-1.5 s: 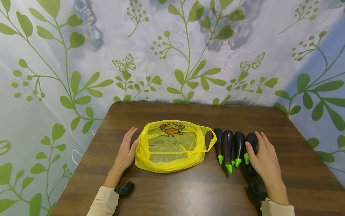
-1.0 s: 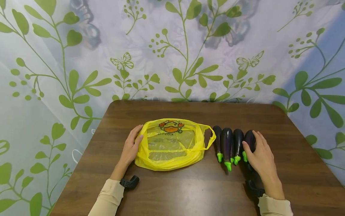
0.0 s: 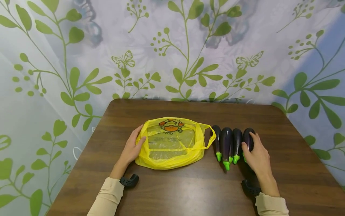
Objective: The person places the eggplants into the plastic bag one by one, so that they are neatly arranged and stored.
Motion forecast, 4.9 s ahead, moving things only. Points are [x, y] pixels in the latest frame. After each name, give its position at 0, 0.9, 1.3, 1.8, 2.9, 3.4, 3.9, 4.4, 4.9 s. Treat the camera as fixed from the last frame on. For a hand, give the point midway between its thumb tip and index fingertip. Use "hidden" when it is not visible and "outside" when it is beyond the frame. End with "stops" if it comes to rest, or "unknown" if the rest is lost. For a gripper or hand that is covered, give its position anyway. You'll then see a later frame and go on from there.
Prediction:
dark purple eggplant with green stem: [248, 139] [248, 137] [249, 135] [249, 133] [247, 130] [241, 129] [235, 127] [229, 126] [222, 125]
right hand: [251, 137] [255, 136] [256, 135] [256, 134] [254, 132] [247, 130] [242, 128] [236, 127] [228, 126]

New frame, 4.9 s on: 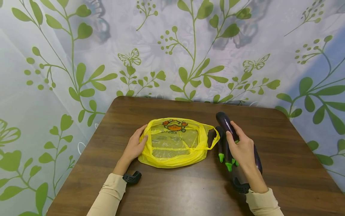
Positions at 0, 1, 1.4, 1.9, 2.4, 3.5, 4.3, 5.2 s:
dark purple eggplant with green stem: [226, 126] [212, 125] [207, 126] [200, 127] [195, 128] [182, 132] [172, 134] [164, 139]
right hand: [232, 128] [217, 126] [211, 126] [204, 127] [199, 129] [186, 133] [175, 135] [165, 140]

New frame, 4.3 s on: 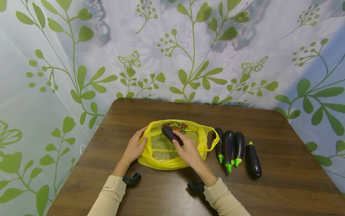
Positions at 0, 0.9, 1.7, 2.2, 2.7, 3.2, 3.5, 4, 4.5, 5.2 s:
dark purple eggplant with green stem: [172, 136] [163, 140] [159, 143] stops
right hand: [175, 136] [165, 141] [161, 144] [163, 145] [162, 147] [162, 147] [162, 146] [161, 147] [161, 146] [163, 143]

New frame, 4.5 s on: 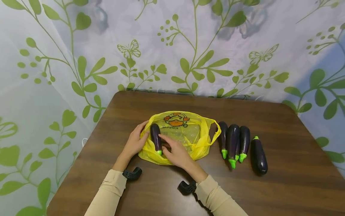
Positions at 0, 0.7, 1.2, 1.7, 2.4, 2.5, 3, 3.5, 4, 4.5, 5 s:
right hand: [162, 141] [164, 138] [168, 128] [173, 124] [184, 119] [185, 118] [192, 117] [201, 114] [212, 110] [223, 108] [230, 109]

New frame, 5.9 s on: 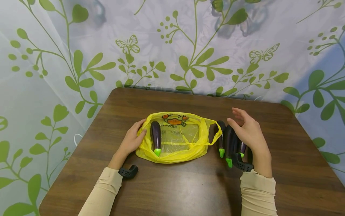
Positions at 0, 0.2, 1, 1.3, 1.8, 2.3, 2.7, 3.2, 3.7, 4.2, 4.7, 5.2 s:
dark purple eggplant with green stem: [231, 142] [231, 142] [231, 142] [229, 142] [229, 142] [229, 140] [227, 138] [222, 134] [216, 130] [210, 127] [205, 128] [202, 129]
right hand: [234, 114] [234, 115] [230, 124] [229, 126] [229, 127] [230, 124] [229, 120] [226, 115] [223, 111] [221, 109] [214, 111] [208, 113]

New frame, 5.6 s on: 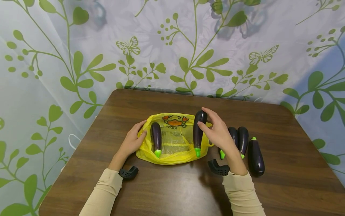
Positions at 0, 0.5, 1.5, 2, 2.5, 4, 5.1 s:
dark purple eggplant with green stem: [199, 130] [193, 131] [180, 132] [177, 134] [175, 135] [168, 137] [165, 138]
right hand: [203, 115] [196, 117] [185, 120] [180, 123] [178, 125] [172, 131] [168, 134]

